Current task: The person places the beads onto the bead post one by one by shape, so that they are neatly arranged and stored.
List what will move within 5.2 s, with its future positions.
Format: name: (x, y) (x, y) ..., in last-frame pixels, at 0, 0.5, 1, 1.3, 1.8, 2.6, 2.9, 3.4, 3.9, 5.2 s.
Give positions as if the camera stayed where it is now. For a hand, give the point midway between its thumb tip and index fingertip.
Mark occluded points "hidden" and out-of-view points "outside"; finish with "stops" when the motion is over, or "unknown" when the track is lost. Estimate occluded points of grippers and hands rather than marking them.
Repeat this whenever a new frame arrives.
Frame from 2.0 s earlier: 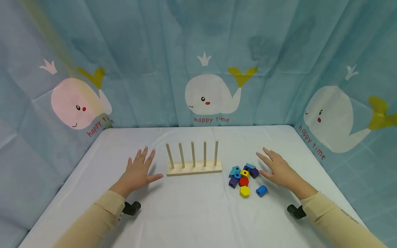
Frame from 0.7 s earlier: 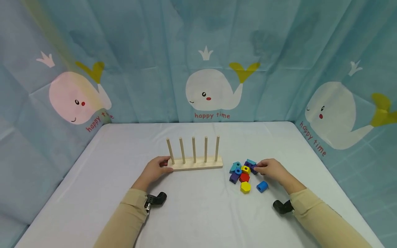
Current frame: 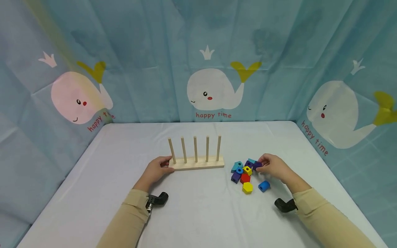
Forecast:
purple cube bead: (257, 166) (250, 149) (227, 131) (212, 127) (190, 128) (171, 134) (171, 136) (171, 141) (173, 151) (175, 161)
right hand: (254, 168) (247, 150) (225, 133) (210, 129) (186, 129) (167, 134) (167, 135) (168, 138) (170, 150) (173, 159)

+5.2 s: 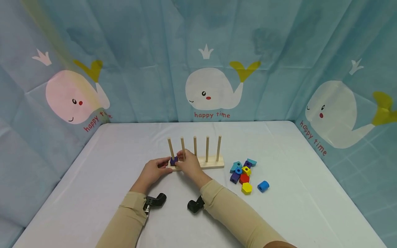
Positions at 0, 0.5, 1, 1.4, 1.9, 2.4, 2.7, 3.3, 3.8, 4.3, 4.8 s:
purple cube bead: (247, 165) (247, 165) (247, 165) (247, 165) (247, 165) (247, 165) (248, 165) (247, 165) (247, 161) (241, 147) (223, 128)
right hand: (171, 160) (172, 152) (180, 153) (202, 157) (235, 157) (246, 162) (245, 165) (246, 167) (246, 162) (239, 148) (222, 129)

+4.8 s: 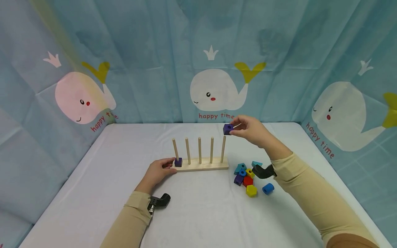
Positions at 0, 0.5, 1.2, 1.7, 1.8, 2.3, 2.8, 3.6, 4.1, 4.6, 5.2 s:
purple cube bead: (228, 130) (198, 128) (174, 136) (173, 137) (173, 139) (175, 146) (177, 158) stops
right hand: (227, 130) (196, 129) (171, 137) (169, 138) (169, 138) (173, 143) (175, 157) (177, 154) (184, 154) (206, 163) (232, 175)

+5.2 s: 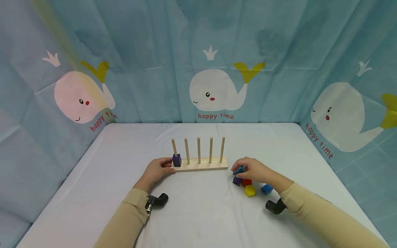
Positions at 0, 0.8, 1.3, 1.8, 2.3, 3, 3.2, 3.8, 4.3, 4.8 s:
purple cube bead: (238, 180) (238, 179) (237, 177) (236, 164) (226, 143) (194, 134) (186, 134) (174, 136) (173, 140) (174, 148)
right hand: (231, 175) (233, 182) (233, 179) (233, 166) (223, 143) (189, 135) (182, 134) (170, 135) (169, 139) (172, 147)

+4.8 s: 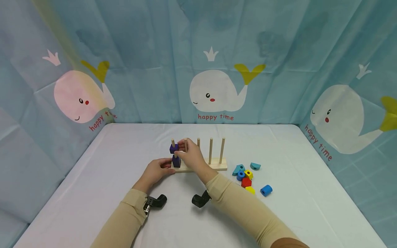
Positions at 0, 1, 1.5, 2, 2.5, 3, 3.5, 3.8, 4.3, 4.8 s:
teal half-round bead: (256, 166) (256, 166) (256, 166) (256, 166) (256, 166) (256, 166) (255, 166) (254, 166) (255, 168) (251, 144)
right hand: (172, 148) (173, 153) (177, 147) (187, 143) (220, 150) (249, 154) (254, 164) (253, 167) (252, 170) (246, 145)

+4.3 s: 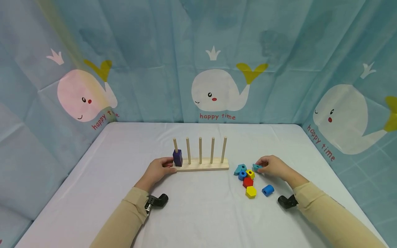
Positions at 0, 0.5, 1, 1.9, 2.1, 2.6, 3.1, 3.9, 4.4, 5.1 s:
teal half-round bead: (257, 167) (252, 143) (225, 129) (187, 133) (186, 135) (187, 138) (187, 140) (189, 154) (189, 161) (190, 162)
right hand: (253, 170) (247, 144) (220, 130) (184, 135) (183, 136) (184, 139) (185, 141) (186, 154) (188, 160) (191, 155)

